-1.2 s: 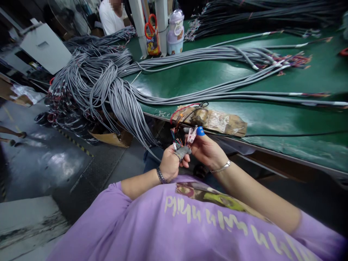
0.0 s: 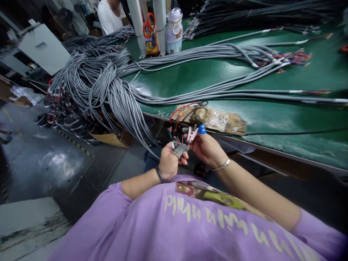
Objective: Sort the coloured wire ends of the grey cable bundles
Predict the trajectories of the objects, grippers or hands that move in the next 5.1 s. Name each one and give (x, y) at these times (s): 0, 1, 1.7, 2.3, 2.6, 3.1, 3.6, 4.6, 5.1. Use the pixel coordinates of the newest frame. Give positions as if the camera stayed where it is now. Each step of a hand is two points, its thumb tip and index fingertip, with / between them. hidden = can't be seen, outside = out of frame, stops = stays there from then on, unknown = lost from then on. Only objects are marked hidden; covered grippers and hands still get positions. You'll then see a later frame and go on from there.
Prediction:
grey cable with coloured wire ends: (176, 143) (178, 150) (169, 144) (178, 144) (178, 145) (173, 149) (182, 156) (185, 156) (183, 150)
left hand: (186, 143)/(184, 149) (188, 155)/(183, 157) (180, 145)/(178, 150) (189, 145)/(185, 151) (189, 146)/(184, 152) (181, 147)/(183, 151) (189, 163)/(191, 159) (195, 160)/(189, 166) (188, 154)/(188, 161)
right hand: (201, 124)/(189, 135) (182, 149)/(183, 152) (200, 137)/(193, 146) (200, 123)/(189, 133) (202, 123)/(190, 133) (198, 137)/(191, 144) (184, 157)/(186, 156) (189, 154)/(190, 148) (189, 154)/(191, 148)

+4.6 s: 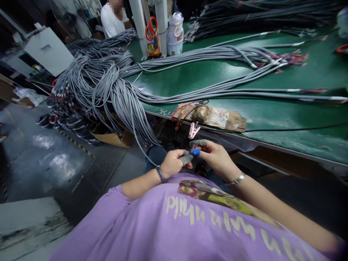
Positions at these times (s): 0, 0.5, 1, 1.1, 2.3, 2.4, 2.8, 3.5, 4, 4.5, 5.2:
grey cable with coloured wire ends: (187, 152) (185, 147) (185, 152) (185, 152) (184, 150) (184, 150) (184, 151) (185, 153) (186, 152) (186, 149) (180, 151)
left hand: (197, 156)/(191, 163) (190, 151)/(190, 157) (193, 156)/(190, 163) (195, 159)/(191, 164) (189, 153)/(188, 160) (190, 153)/(189, 161) (189, 154)/(188, 161) (194, 156)/(192, 164) (194, 155)/(191, 164) (188, 153)/(187, 160) (184, 154)/(180, 157)
right hand: (190, 151)/(191, 145) (191, 150)/(192, 145) (187, 151)/(188, 152) (186, 153)/(189, 153) (190, 149)/(191, 152) (189, 150)/(191, 152) (188, 151)/(189, 152) (188, 150)/(190, 153) (190, 147)/(192, 150) (191, 149)/(191, 150) (184, 152)/(182, 146)

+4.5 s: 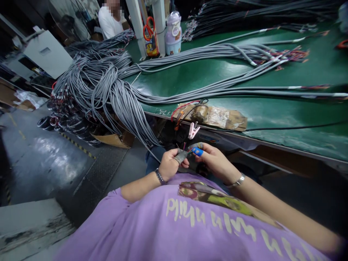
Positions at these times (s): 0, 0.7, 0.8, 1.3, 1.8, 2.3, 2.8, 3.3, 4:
grey cable with coloured wire ends: (185, 149) (179, 151) (183, 151) (184, 153) (197, 161) (205, 157) (205, 160) (203, 160) (202, 159)
left hand: (187, 153)/(186, 160) (183, 154)/(179, 158) (186, 156)/(182, 158) (191, 160)/(183, 162) (204, 169)/(197, 173) (213, 162)/(204, 170) (212, 162)/(202, 170) (207, 167)/(199, 171) (209, 167)/(199, 171)
right hand: (190, 150)/(190, 151) (183, 152)/(181, 146) (185, 153)/(183, 148) (183, 153)/(183, 151) (200, 160)/(201, 161) (210, 157)/(209, 159) (213, 151)/(209, 155) (209, 155)/(208, 159) (211, 152)/(207, 151)

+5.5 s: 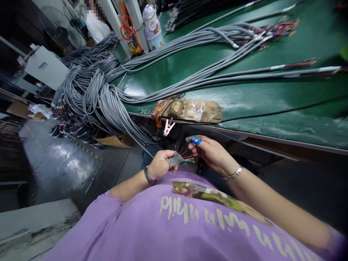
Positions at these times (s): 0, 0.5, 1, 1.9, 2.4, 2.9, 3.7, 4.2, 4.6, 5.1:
grey cable with coloured wire ends: (181, 154) (166, 146) (165, 142) (168, 147) (170, 145) (170, 142) (168, 146) (169, 141) stops
left hand: (185, 160)/(177, 167) (169, 149)/(162, 157) (165, 143)/(166, 149) (167, 147)/(165, 154) (169, 146)/(166, 154) (169, 142)/(169, 149) (168, 144)/(167, 152) (170, 143)/(167, 153) stops
right hand: (190, 139)/(190, 141) (169, 122)/(167, 132) (174, 115)/(167, 126) (176, 116)/(166, 128) (172, 119)/(168, 127) (175, 116)/(167, 130) (176, 117)/(167, 128) (174, 121)/(172, 131) (173, 118)/(170, 128) (178, 115)/(169, 129)

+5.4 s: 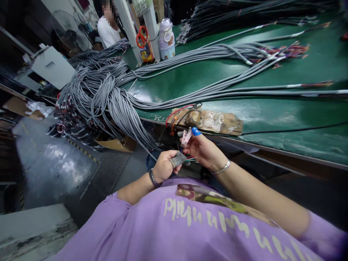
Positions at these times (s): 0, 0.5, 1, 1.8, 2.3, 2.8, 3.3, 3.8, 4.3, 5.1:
grey cable with coloured wire ends: (182, 154) (180, 150) (180, 150) (178, 148) (179, 148) (181, 158) (184, 156) (180, 155) stops
left hand: (186, 156)/(181, 166) (185, 151)/(183, 160) (185, 153)/(183, 161) (183, 151)/(183, 159) (183, 152)/(183, 160) (190, 165)/(188, 169) (189, 159)/(188, 168) (188, 162)/(186, 169) (187, 160)/(186, 167) (186, 158)/(185, 165)
right hand: (191, 127)/(184, 136) (188, 127)/(185, 136) (193, 126)/(184, 135) (196, 128)/(187, 139) (195, 126)/(184, 138) (181, 157)/(185, 160) (192, 155)/(191, 150) (182, 154)/(185, 157) (180, 156)/(184, 155) (184, 154)/(187, 155)

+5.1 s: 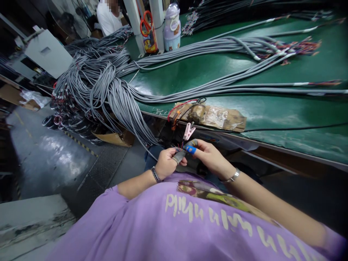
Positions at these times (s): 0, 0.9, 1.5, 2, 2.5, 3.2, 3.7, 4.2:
grey cable with coloured wire ends: (181, 149) (180, 143) (180, 142) (180, 145) (179, 141) (179, 143) (181, 154) (179, 148)
left hand: (188, 152)/(185, 160) (187, 145)/(186, 153) (187, 147)/(187, 153) (186, 149)/(185, 157) (184, 144)/(183, 151) (184, 146)/(184, 152) (194, 163)/(186, 167) (185, 151)/(183, 160)
right hand: (185, 148)/(188, 150) (195, 127)/(188, 138) (196, 123)/(187, 131) (193, 124)/(187, 132) (196, 121)/(184, 133) (199, 119)/(187, 132) (182, 153)/(186, 156) (185, 149)/(187, 150)

